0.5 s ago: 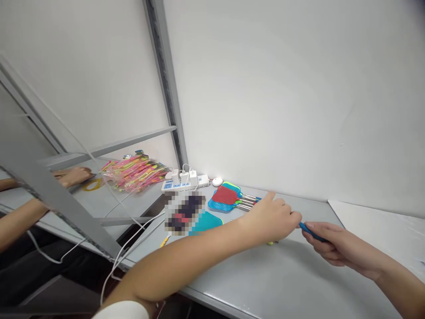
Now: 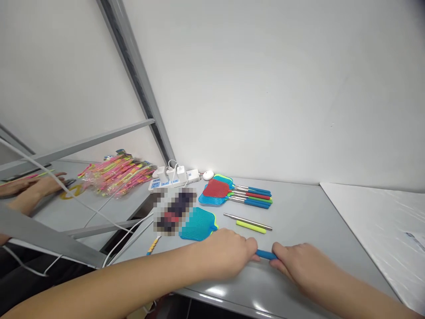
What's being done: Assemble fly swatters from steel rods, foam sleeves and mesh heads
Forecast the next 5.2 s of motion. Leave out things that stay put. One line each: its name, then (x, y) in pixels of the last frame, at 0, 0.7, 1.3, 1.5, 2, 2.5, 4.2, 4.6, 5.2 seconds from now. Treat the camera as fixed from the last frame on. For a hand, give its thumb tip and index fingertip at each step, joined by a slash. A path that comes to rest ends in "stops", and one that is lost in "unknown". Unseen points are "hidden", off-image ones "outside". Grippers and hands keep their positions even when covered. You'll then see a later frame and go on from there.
blue foam sleeve: (268, 255) (266, 241) (251, 226) (251, 228) (253, 226) (256, 225) stops
steel rod: hidden (252, 203) (252, 205) (251, 209) (252, 215) (248, 216) (254, 215) (254, 215) hidden
red fly swatter: (224, 191) (224, 191) (224, 191) (224, 191) (224, 191) (224, 191) (229, 184) (296, 179) (267, 212)
left hand: (256, 261)/(246, 256) (238, 204)/(234, 215) (242, 204)/(242, 207) (243, 208)/(244, 212) (247, 215)/(246, 217) (258, 234)/(257, 212) (257, 227)/(257, 209) (252, 213)/(245, 194) (244, 197)/(241, 192)
right hand: (272, 261)/(284, 270) (274, 245)/(270, 238) (257, 233)/(253, 227) (259, 232)/(259, 215) (258, 231)/(256, 217) (273, 215)/(270, 216) (233, 186)/(234, 189) (292, 204)/(291, 202) (286, 217)/(278, 217)

